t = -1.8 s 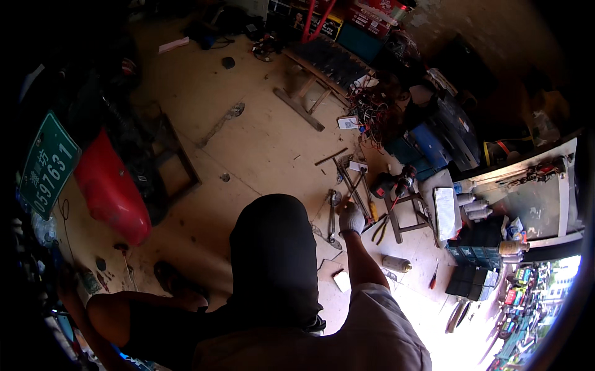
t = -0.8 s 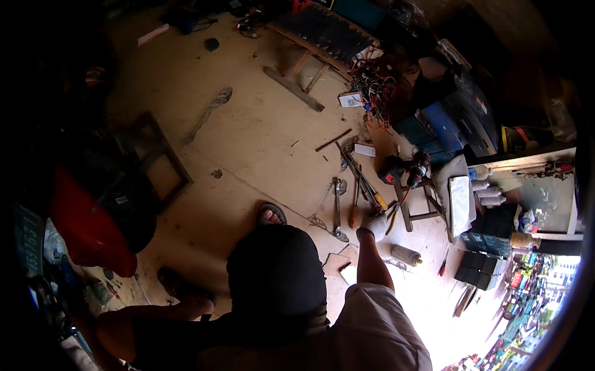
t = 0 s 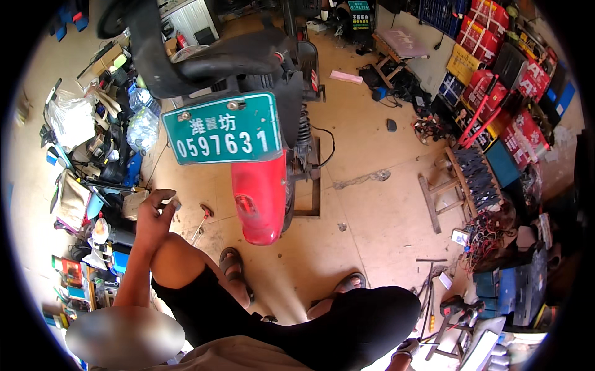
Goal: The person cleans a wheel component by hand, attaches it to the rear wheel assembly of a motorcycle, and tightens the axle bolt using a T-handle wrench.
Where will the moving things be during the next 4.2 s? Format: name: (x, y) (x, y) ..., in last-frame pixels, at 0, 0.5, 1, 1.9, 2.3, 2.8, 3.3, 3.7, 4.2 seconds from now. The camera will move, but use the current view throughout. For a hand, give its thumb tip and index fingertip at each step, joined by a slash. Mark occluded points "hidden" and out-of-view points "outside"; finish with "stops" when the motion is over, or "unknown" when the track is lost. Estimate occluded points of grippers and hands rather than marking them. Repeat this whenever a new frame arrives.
metal T-handle socket wrench: (425, 313) (401, 296) (333, 242) (310, 238) (310, 235) (310, 233) (315, 242) stops
left hand: (174, 205)/(173, 196) (276, 299)/(288, 282) (340, 250)/(353, 257) (314, 237)/(324, 237) (314, 235)/(325, 234) (312, 232)/(326, 232) (319, 235)/(328, 240) stops
right hand: (417, 334)/(415, 336) (457, 342)/(449, 346) (330, 307)/(340, 293) (307, 287)/(313, 270) (308, 285)/(315, 270) (307, 284)/(315, 266) (326, 295)/(351, 283) (325, 289)/(324, 281) (315, 296)/(329, 290)

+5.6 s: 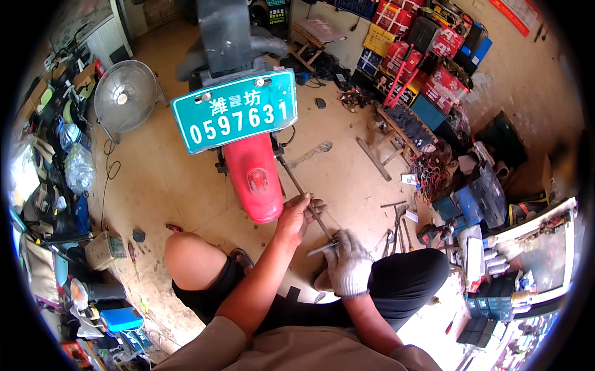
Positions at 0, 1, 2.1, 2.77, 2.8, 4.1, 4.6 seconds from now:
metal T-handle socket wrench: (307, 201) (308, 210) (391, 230) (377, 224) stops
scooter rear wheel with black tire: hidden hidden (264, 191) (267, 186) (271, 185) (266, 177) (268, 176)
left hand: (307, 195)/(313, 199) (306, 194)/(311, 196) (235, 203)/(239, 198) (241, 192)/(243, 183) (242, 191)/(244, 182) (242, 198)/(247, 193) (243, 199)/(247, 193)
right hand: (328, 251)/(345, 233) (326, 247)/(333, 231) (390, 253)/(389, 253) (405, 226)/(403, 225) (410, 218)/(407, 217) (262, 210)/(269, 184) (269, 210)/(270, 185)

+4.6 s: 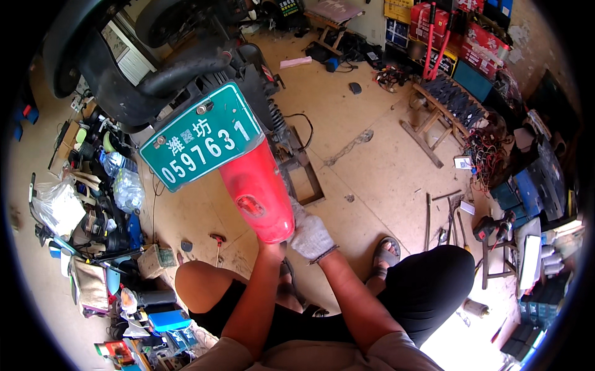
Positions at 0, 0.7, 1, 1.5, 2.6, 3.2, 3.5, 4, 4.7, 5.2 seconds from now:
scooter rear wheel with black tire: (286, 185) (263, 202) (268, 201) (272, 203) (269, 201) (259, 203) (260, 205) (263, 204) stops
left hand: (265, 212)/(272, 204) (258, 207)/(261, 206) (243, 183)/(241, 179) (247, 191)/(243, 185) (249, 178)/(250, 176) (249, 180)/(251, 178) (248, 180)/(250, 178) (241, 181)/(245, 178) stops
right hand: (286, 225)/(285, 198) (310, 202)/(300, 190) (286, 218)/(300, 195) (283, 223)/(302, 199) (284, 212)/(306, 180) (273, 204)/(291, 173) (272, 209)/(289, 180) (272, 223)/(287, 196) (276, 223)/(296, 198) (277, 220)/(293, 193)

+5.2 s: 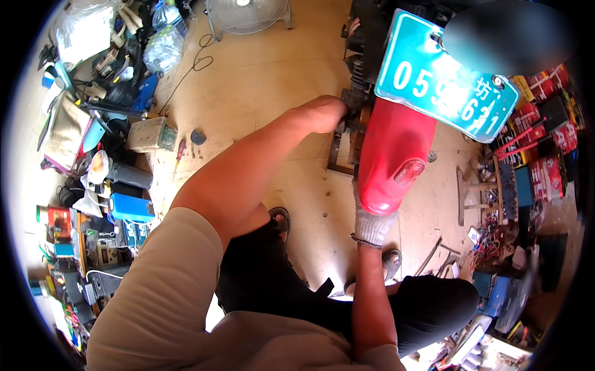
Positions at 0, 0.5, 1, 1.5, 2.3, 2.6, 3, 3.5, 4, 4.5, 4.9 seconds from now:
scooter rear wheel with black tire: (357, 162) (357, 161) (357, 164) (373, 163) (396, 161) (397, 162) (397, 160) (374, 161) (347, 164) stops
left hand: (335, 119)/(338, 120) (334, 119)/(338, 119) (337, 121)/(339, 121) (331, 117)/(343, 121) (345, 122)/(347, 111) (343, 125)/(344, 114) (335, 122)/(334, 115) (336, 123)/(337, 117) (327, 110)/(321, 104) (333, 121)/(331, 115) (344, 123)/(343, 120)
right hand: (360, 184)/(392, 170) (365, 184)/(396, 169) (365, 191)/(388, 178) (378, 186)/(377, 172) (363, 184)/(385, 172) (363, 185)/(386, 173) (360, 185)/(386, 173) (354, 213)/(379, 201) (283, 295)/(291, 302) (166, 303)/(185, 315) (311, 259)/(331, 288)

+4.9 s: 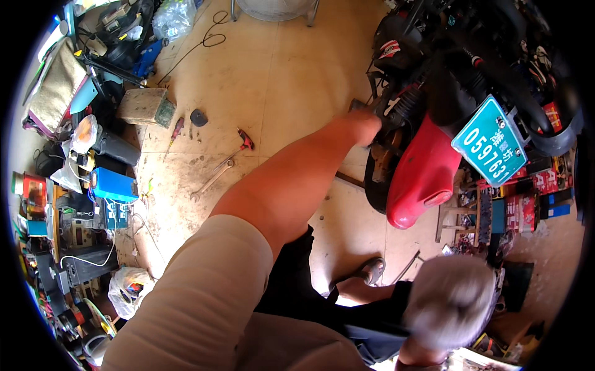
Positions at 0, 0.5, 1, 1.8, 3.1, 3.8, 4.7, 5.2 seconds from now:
scooter rear wheel with black tire: (379, 181) (382, 179) (380, 176) (383, 176) (393, 181) hidden (418, 188) (416, 186)
left hand: (370, 139)/(369, 135) (372, 137)/(372, 136) (373, 138)/(375, 135) (372, 137)/(374, 136) (365, 134)/(368, 133) (365, 130)/(370, 134) (375, 134)/(375, 123) (374, 133)/(373, 119)
right hand: (421, 269)/(419, 289) (379, 214)/(400, 204) (377, 211)/(398, 198) (375, 207)/(397, 195) (371, 205)/(394, 193) (372, 206)/(376, 196) (384, 204)/(400, 191) (382, 204)/(397, 191)

